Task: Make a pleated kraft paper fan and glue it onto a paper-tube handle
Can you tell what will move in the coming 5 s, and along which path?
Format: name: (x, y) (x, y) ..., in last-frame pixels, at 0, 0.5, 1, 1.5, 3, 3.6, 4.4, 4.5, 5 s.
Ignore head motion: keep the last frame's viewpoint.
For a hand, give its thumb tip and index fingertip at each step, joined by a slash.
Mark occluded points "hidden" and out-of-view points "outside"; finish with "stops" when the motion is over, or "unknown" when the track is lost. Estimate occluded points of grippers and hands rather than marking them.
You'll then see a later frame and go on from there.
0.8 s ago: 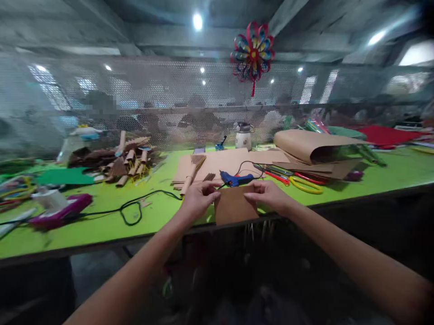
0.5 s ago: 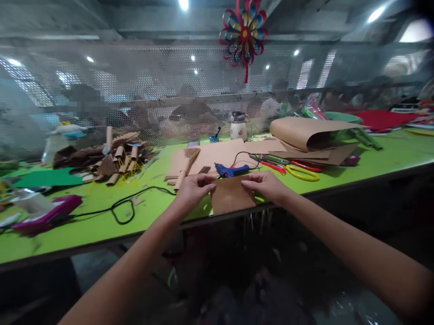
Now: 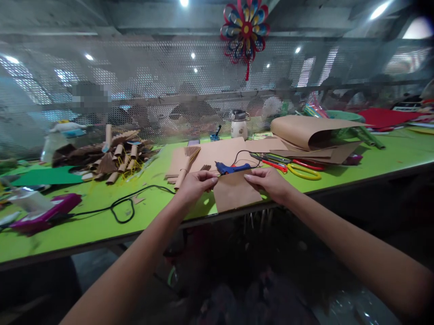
small brown kraft paper sheet: (237, 192) (249, 189) (234, 195) (231, 206) (234, 205) (243, 213) (247, 238) (250, 239) (253, 240)
left hand: (222, 180)/(219, 182) (247, 195)/(240, 173) (223, 188)/(225, 186) (223, 203)/(218, 198) (232, 190)/(225, 190) (229, 196)/(229, 189) (242, 207)/(240, 210) (244, 210)/(240, 217) (245, 212)/(237, 223)
right hand: (245, 178)/(251, 186) (250, 175)/(258, 185) (257, 169)/(251, 177) (244, 192)/(247, 202) (241, 189)/(242, 187) (244, 192)/(243, 185) (250, 207)/(247, 205) (251, 208)/(248, 207) (257, 207)/(255, 202)

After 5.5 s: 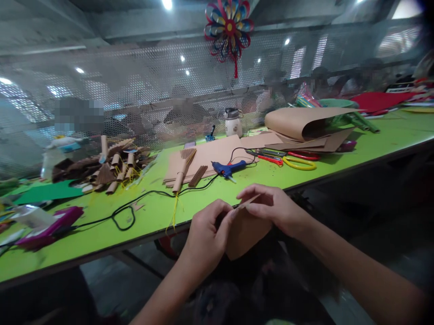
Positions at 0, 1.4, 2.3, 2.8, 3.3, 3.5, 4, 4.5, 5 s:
small brown kraft paper sheet: (247, 231) (249, 239) (251, 244) (256, 250) (258, 258) (261, 249) (252, 253) (258, 256) (250, 253)
left hand: (236, 213)/(234, 223) (238, 222)/(237, 232) (239, 230)/(238, 241) (240, 240)/(239, 250) (241, 251)/(237, 265) (232, 251)/(226, 266) (247, 235)/(244, 247) (240, 237)/(238, 256) (241, 233)/(240, 241)
right hand: (248, 209)/(240, 201) (245, 215)/(246, 217) (252, 204)/(249, 209) (247, 220)/(255, 226) (247, 224)/(255, 229) (253, 216)/(261, 221) (248, 222)/(253, 227) (248, 227)/(257, 232) (252, 221)/(256, 230)

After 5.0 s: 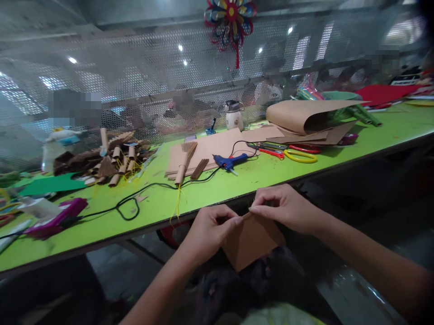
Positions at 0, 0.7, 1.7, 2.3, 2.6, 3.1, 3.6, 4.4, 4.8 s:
small brown kraft paper sheet: (252, 239) (239, 177) (233, 180) (231, 183) stops
left hand: (243, 221)/(242, 229) (227, 177)/(228, 182) (227, 193)/(231, 195) (226, 193)/(228, 197) (229, 193)/(230, 199) (224, 193)/(221, 198) (226, 194)/(225, 195) (228, 195)/(230, 195) (225, 196)/(232, 196)
right hand: (254, 210)/(257, 218) (251, 173)/(249, 178) (245, 189)/(243, 193) (240, 192)/(238, 195) (240, 190)/(240, 194) (247, 188)/(247, 190) (248, 189)/(249, 189) (250, 191)/(248, 191) (250, 192)/(248, 191)

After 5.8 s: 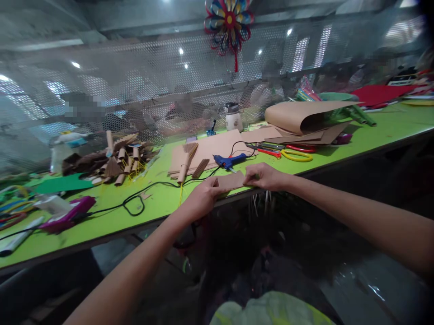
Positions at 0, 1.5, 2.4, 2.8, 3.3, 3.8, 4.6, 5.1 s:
left hand: (220, 193)/(232, 192) (219, 193)/(231, 193) (220, 193)/(231, 193) (218, 194)/(229, 194) (215, 197)/(224, 196) (203, 203)/(217, 202) (239, 207)/(230, 191) (226, 206)/(220, 194)
right hand: (247, 183)/(246, 187) (246, 186)/(236, 190) (246, 184)/(238, 188) (263, 184)/(246, 191) (249, 192)/(237, 188) (249, 195)/(242, 190) (246, 198)/(236, 191) (259, 194)/(245, 186)

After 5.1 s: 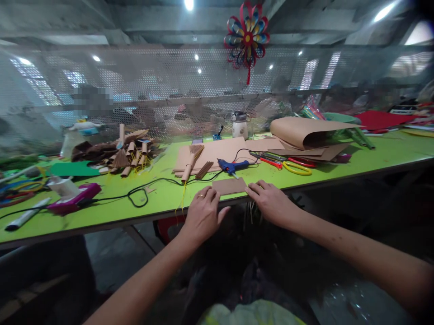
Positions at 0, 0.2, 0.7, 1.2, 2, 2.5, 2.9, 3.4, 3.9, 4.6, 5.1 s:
small brown kraft paper sheet: (229, 187) (230, 186) (231, 187) (232, 191) (229, 196) (230, 194) (230, 196) (229, 195) (231, 202) (237, 197) (237, 198)
left hand: (227, 207)/(223, 195) (223, 209)/(219, 196) (225, 193)/(224, 198) (223, 180)/(225, 183) (228, 187)/(226, 188) (214, 189)/(217, 192) (219, 193)/(217, 195) (234, 176)/(226, 187) (242, 185)/(228, 194) (234, 190)/(236, 193) (229, 191)/(228, 197)
right hand: (259, 200)/(247, 191) (261, 201)/(248, 190) (243, 193)/(243, 197) (243, 177)/(241, 180) (237, 186)/(235, 189) (243, 186)/(243, 188) (246, 190)/(245, 190) (245, 188)/(246, 191) (244, 186)/(247, 191) (242, 187)/(243, 191) (245, 186)/(245, 188)

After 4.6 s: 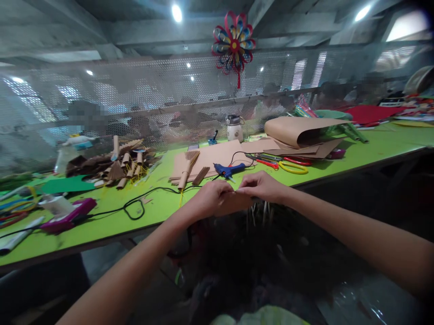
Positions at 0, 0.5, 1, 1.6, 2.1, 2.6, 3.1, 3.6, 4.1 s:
small brown kraft paper sheet: (233, 203) (234, 204) (234, 210) (233, 208) (232, 208) (230, 202) (225, 192) (227, 192) (231, 191)
left hand: (230, 195)/(233, 198) (225, 197)/(225, 203) (222, 202)/(218, 211) (221, 205)/(219, 209) (217, 202)/(212, 206) (214, 195)/(214, 198) (210, 195)/(210, 200) (219, 198)/(219, 201) (224, 196)/(224, 200)

